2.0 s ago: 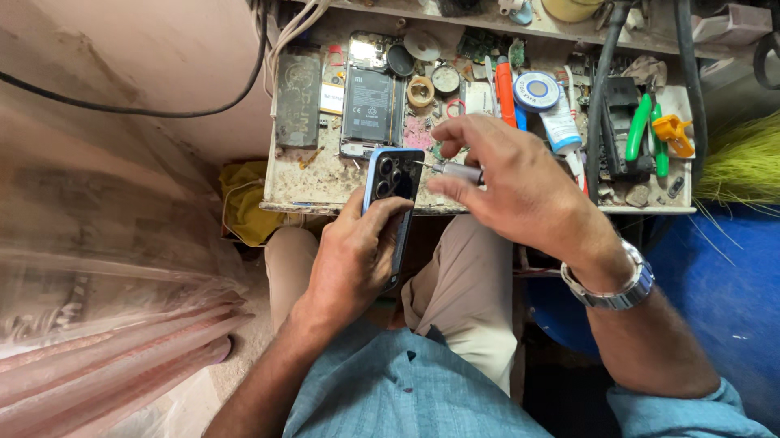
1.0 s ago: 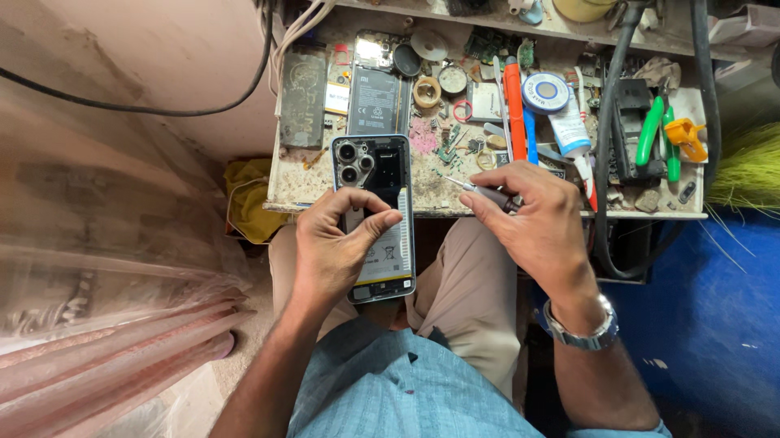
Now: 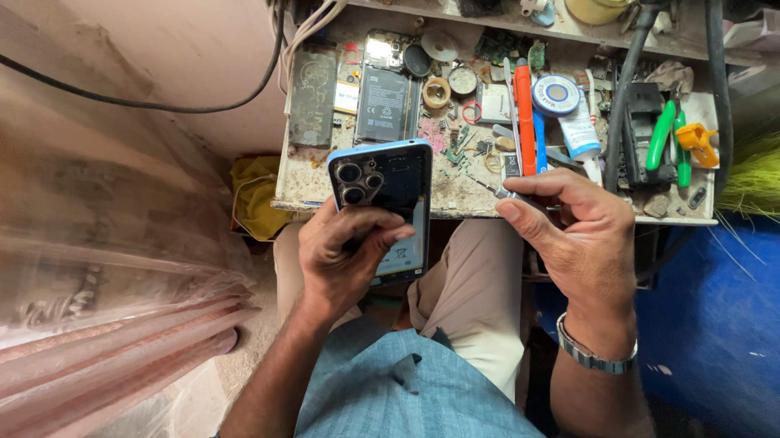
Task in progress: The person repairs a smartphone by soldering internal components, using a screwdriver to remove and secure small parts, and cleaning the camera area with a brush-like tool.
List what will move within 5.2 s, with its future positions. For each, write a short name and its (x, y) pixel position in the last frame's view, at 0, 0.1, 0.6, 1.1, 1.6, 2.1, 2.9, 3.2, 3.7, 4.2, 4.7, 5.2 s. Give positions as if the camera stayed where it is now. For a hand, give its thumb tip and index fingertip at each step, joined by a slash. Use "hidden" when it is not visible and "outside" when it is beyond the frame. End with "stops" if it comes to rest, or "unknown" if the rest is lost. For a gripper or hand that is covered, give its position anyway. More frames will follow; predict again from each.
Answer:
blue smartphone with back cover removed: (384, 213) (383, 212) (375, 207) (400, 194) (458, 178) (459, 177) (460, 178) (459, 179) (461, 178) (403, 143) stops
small gray precision screwdriver: (518, 200) (517, 199) (517, 185) (479, 219) (529, 212) (530, 211) (532, 212) (531, 212) (531, 213) (467, 166) (456, 163) (452, 171)
left hand: (407, 230)/(392, 224) (407, 227)/(393, 219) (400, 214)/(383, 209) (423, 199)/(406, 192) (416, 214)/(399, 227) (428, 227)/(406, 231) (412, 230)/(398, 237) (413, 218)/(397, 241) (418, 237)/(394, 248) (418, 244)/(384, 261) (415, 239)/(379, 257) (409, 237)/(379, 249)
right hand: (503, 204)/(510, 184) (504, 205)/(510, 183) (501, 193)/(504, 172) (439, 220)/(439, 199) (492, 207)/(492, 187) (494, 207)/(496, 185) (495, 209)/(497, 188) (496, 209)/(496, 190) (494, 205)/(495, 185) (425, 161)/(433, 148) (421, 166)/(447, 155) (423, 168)/(439, 160)

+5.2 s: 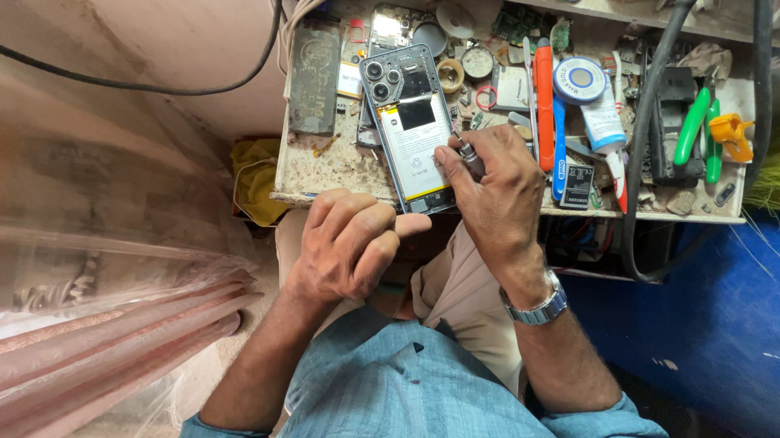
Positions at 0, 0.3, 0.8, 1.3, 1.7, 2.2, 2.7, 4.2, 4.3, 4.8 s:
small gray precision screwdriver: (469, 157) (482, 179) (473, 234) (461, 248) (451, 249) (448, 254) (451, 251) (452, 248) (449, 253) (448, 258)
left hand: (422, 225)/(390, 237) (415, 226)/(391, 233) (401, 247)/(389, 239) (396, 257)/(385, 252) (395, 265)/(389, 257) (393, 262)/(387, 257) (392, 258)/(384, 252) (390, 255)/(377, 252) (386, 259)/(377, 253) (388, 254)/(379, 246)
right hand: (439, 152)/(456, 145) (431, 179)/(464, 151) (427, 255)/(428, 225) (413, 274)/(426, 257) (416, 279)/(423, 259) (415, 276)/(422, 260) (413, 273)/(417, 256) (406, 271)/(417, 255) (407, 273)/(416, 262) (408, 269)/(413, 260)

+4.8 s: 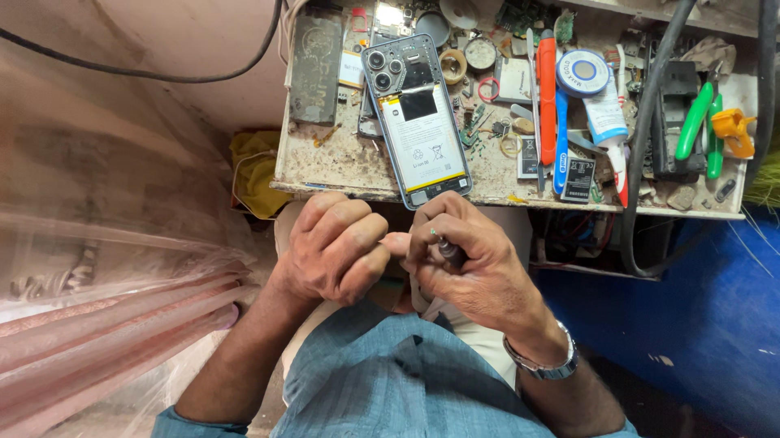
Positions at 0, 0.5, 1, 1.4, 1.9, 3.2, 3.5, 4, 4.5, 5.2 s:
blue smartphone with back cover removed: (417, 123) (417, 123) (417, 123) (417, 123) (417, 123) (417, 123) (417, 123) (420, 114) (363, 184) (370, 193)
small gray precision screwdriver: (450, 252) (454, 245) (459, 243) (463, 243) (462, 243) (482, 236) (481, 166) (483, 146) (484, 190) (516, 183)
left hand: (389, 246)/(381, 238) (399, 247)/(376, 236) (414, 241)/(371, 235) (406, 250)/(386, 236) (404, 252)/(391, 236) (400, 242)/(403, 228) (358, 198)/(334, 196) (392, 182)/(374, 154) (351, 173)/(361, 139) (367, 180)/(343, 128)
right hand: (410, 262)/(415, 253) (402, 264)/(427, 254) (403, 262)/(421, 243) (408, 264)/(425, 246) (408, 266)/(421, 245) (424, 248)/(434, 204) (432, 172)/(473, 133) (438, 140)/(437, 138) (463, 203)/(467, 170) (493, 173)/(503, 158)

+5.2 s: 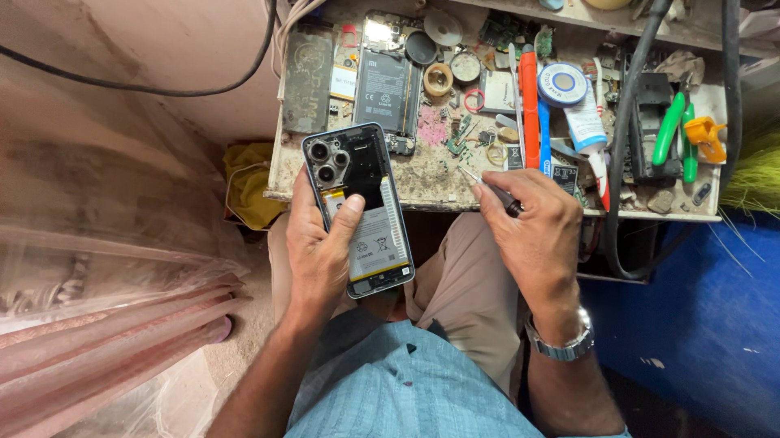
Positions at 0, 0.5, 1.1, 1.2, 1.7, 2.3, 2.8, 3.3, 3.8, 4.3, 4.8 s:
blue smartphone with back cover removed: (360, 212) (388, 210) (408, 205) (407, 204) (407, 203) (408, 203) (410, 203) (409, 206) (409, 215) (402, 214) (396, 208)
small gray precision screwdriver: (501, 197) (508, 198) (476, 202) (476, 201) (475, 203) (480, 205) (483, 205) (492, 202) (465, 166) (458, 163) (458, 163)
left hand: (357, 198)/(332, 150) (389, 194)/(397, 167) (414, 181)/(425, 176) (412, 182)/(425, 176) (412, 181)/(420, 178) (413, 184)/(418, 183) (416, 189)/(419, 187) (416, 189)/(419, 184) (426, 204)/(426, 193) (422, 210)/(420, 197) (415, 213)/(414, 203)
right hand: (478, 188)/(487, 173) (481, 191)/(493, 173) (447, 207)/(453, 185) (447, 208)/(453, 186) (446, 210)/(453, 187) (451, 210)/(460, 187) (455, 206)/(466, 190) (461, 198)/(473, 184) (431, 161)/(445, 149) (420, 169)/(431, 152) (420, 169)/(437, 142)

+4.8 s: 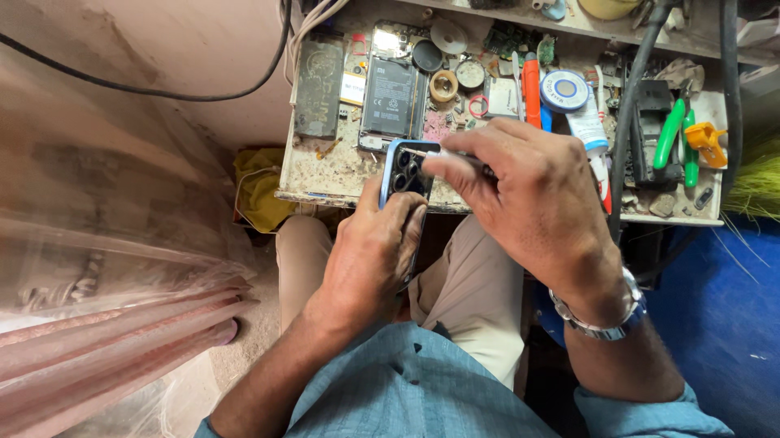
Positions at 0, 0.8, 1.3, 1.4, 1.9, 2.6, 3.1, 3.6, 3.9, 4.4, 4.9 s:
blue smartphone with back cover removed: (406, 207) (398, 198) (398, 193) (396, 195) (399, 195) (399, 193) (397, 194) (395, 208) stops
small gray precision screwdriver: (467, 163) (452, 151) (445, 151) (453, 154) (451, 155) (457, 153) (449, 152) (484, 196) (480, 199) (475, 200) (456, 197)
left hand: (423, 213)/(421, 203) (416, 208)/(413, 194) (413, 205)/(413, 188) (412, 206)/(412, 187) (416, 203)/(413, 186) (414, 204)/(413, 187) (413, 204)/(414, 189) (399, 190)/(409, 185) (402, 193)/(410, 187) (402, 193)/(410, 185) (406, 213)/(416, 195)
right hand: (430, 169)/(447, 142) (430, 151)/(443, 122) (427, 155)/(441, 114) (430, 149)/(443, 113) (435, 144)/(454, 99) (431, 148)/(449, 98) (442, 147)/(456, 124) (456, 205)/(467, 184) (449, 210)/(460, 189) (446, 209)/(454, 188) (432, 204)/(438, 183)

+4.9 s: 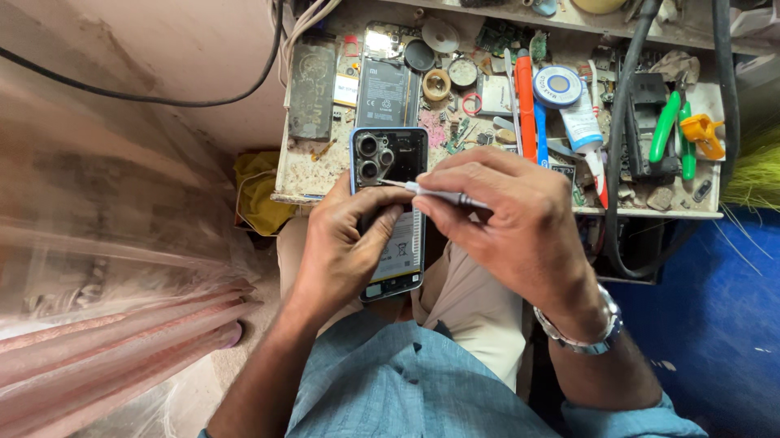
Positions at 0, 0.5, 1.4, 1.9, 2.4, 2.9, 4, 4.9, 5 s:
blue smartphone with back cover removed: (389, 212) (389, 212) (379, 199) (381, 194) (381, 192) (378, 192) (356, 180) (342, 203) (341, 203)
small gray precision screwdriver: (446, 195) (428, 202) (425, 207) (417, 204) (426, 204) (415, 202) (503, 151) (520, 192) (523, 194)
left hand: (399, 213)/(408, 194) (396, 216)/(403, 201) (382, 222)/(394, 190) (384, 216)/(390, 197) (381, 213)/(394, 190) (378, 215)/(397, 185) (363, 198)/(377, 165) (351, 194)/(354, 176) (352, 194)/(355, 176)
right hand: (422, 202)/(428, 182) (406, 211)/(412, 190) (396, 210)/(411, 180) (402, 205)/(410, 177) (399, 208)/(404, 165) (403, 196)/(407, 164) (478, 157)/(492, 136) (496, 187)/(505, 173) (499, 189)/(508, 175)

